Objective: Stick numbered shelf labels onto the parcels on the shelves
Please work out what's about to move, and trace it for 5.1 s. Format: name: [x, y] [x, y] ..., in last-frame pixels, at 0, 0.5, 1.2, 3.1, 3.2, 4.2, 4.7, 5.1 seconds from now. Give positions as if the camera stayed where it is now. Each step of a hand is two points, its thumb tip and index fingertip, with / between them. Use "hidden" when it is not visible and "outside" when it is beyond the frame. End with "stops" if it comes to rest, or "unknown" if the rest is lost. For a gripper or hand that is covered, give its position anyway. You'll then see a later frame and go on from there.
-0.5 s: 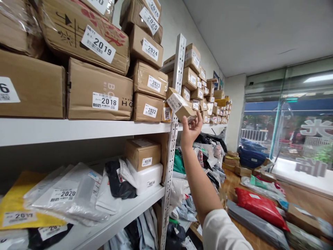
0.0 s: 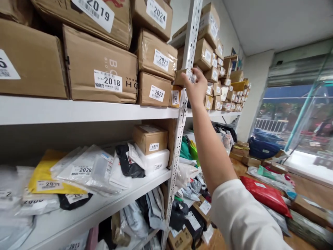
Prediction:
strip of numbered labels: hidden hidden [153, 223] [95, 195] [95, 197] [111, 187] [115, 195] [108, 212]
small cardboard box (2028): [184, 78] [180, 83] [180, 83] hidden hidden hidden hidden hidden
translucent white mailer (2020): [82, 168] [82, 168] [87, 174] hidden [85, 168] [91, 168] [93, 167] [75, 177]
clear bag with gray contents (2021): [100, 169] [100, 169] [100, 169] hidden [104, 169] [110, 169] [107, 169] [103, 177]
right hand: [187, 73]/[192, 66] [164, 129]/[168, 112] [155, 204]/[156, 214] [95, 201]/[99, 202] [95, 202]/[99, 202] [112, 188]/[116, 190] [121, 180]/[120, 184] [123, 182]/[121, 186]

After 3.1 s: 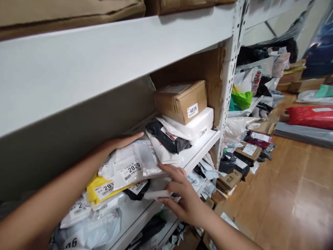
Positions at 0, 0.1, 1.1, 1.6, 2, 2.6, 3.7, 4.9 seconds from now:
strip of numbered labels: [158, 195] [159, 197] [172, 183] [183, 192] [187, 213] [171, 236] [176, 243] [190, 246]
translucent white mailer (2020): hidden [127, 166] [134, 166] [135, 172] [121, 205] stops
clear bag with gray contents (2021): hidden [148, 159] [152, 163] [152, 167] [153, 170] [145, 175] [145, 175] [150, 174]
white plastic mailer (2022): [165, 153] [165, 153] [165, 153] [165, 153] [165, 153] [165, 153] [165, 153] [172, 161]
right hand: [162, 202]/[167, 201] [163, 203]/[168, 202] [175, 185]/[181, 184] [179, 170]/[179, 174] [184, 173]/[182, 175] [163, 183]/[166, 193] [160, 189]/[168, 197] [186, 237]/[183, 223]

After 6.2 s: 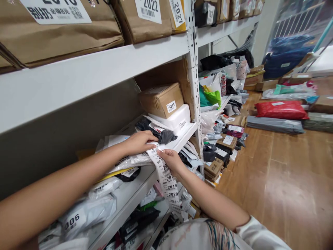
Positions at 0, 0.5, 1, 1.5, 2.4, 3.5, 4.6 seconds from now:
strip of numbered labels: [167, 177] [166, 177] [168, 176] [179, 179] [181, 158] [185, 152] [201, 153]
black plastic mailer (2023): [158, 131] [158, 131] [158, 131] [163, 133] [170, 128] [175, 127] [174, 127]
left hand: [156, 146]/[159, 141] [157, 142]/[156, 142] [158, 142]/[156, 143] [163, 140]/[168, 134] [169, 133]/[165, 131] [172, 126]/[168, 125] [164, 123]/[169, 119]
right hand: [158, 150]/[162, 157] [156, 146]/[163, 155] [162, 151]/[165, 160] [177, 165]/[176, 161] [171, 133]/[173, 140] [182, 139]/[188, 147] [194, 146]/[191, 145]

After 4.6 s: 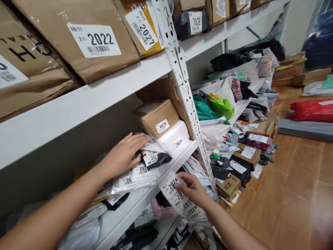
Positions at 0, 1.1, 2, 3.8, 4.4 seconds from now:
strip of numbered labels: [181, 199] [158, 177] [160, 184] [257, 218] [209, 243]
black plastic mailer (2023): [155, 158] hidden hidden [144, 164] [144, 164]
small clear-wrapped parcel: hidden hidden hidden [168, 201] [176, 195]
left hand: [140, 156]/[148, 150] [148, 152]/[146, 154] [149, 150]/[144, 151] [168, 205]/[167, 192] [179, 192]/[182, 188]
right hand: [174, 186]/[173, 183] [151, 154]/[157, 163] [150, 160]/[158, 167] [261, 218]/[260, 214] [212, 232]/[213, 234]

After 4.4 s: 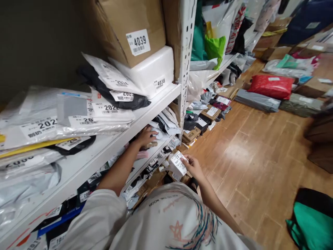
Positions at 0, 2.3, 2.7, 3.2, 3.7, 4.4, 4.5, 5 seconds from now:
strip of numbered labels: [177, 165] [164, 133] [168, 133] [162, 135] [162, 136] [171, 146] [171, 144] [161, 132]
small clear-wrapped parcel: [151, 139] hidden [157, 134] [155, 134] [154, 131] [158, 132] [156, 134] [151, 136]
right hand: [181, 158]/[181, 159] [166, 132]/[166, 134] [170, 130]/[169, 132] [163, 130]/[163, 135] [162, 132]/[165, 138] [172, 144]/[174, 147] [172, 141]/[172, 142] [161, 126]/[159, 129]

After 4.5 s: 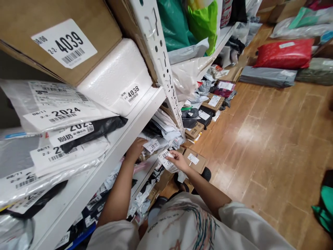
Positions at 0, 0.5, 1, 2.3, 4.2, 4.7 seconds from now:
strip of numbered labels: [166, 160] [153, 147] [152, 147] [159, 145] [156, 140] [156, 142]
small clear-wrapped parcel: [149, 148] [143, 153] [145, 152] [146, 148] stops
left hand: [142, 145]/[149, 141] [144, 143]/[148, 144] [145, 140]/[145, 141] [152, 139]/[153, 139] unknown
right hand: [167, 157]/[168, 157] [151, 141]/[151, 144] [147, 141]/[153, 145] [159, 140]/[157, 141] [155, 131]/[156, 135] [154, 133]/[156, 138]

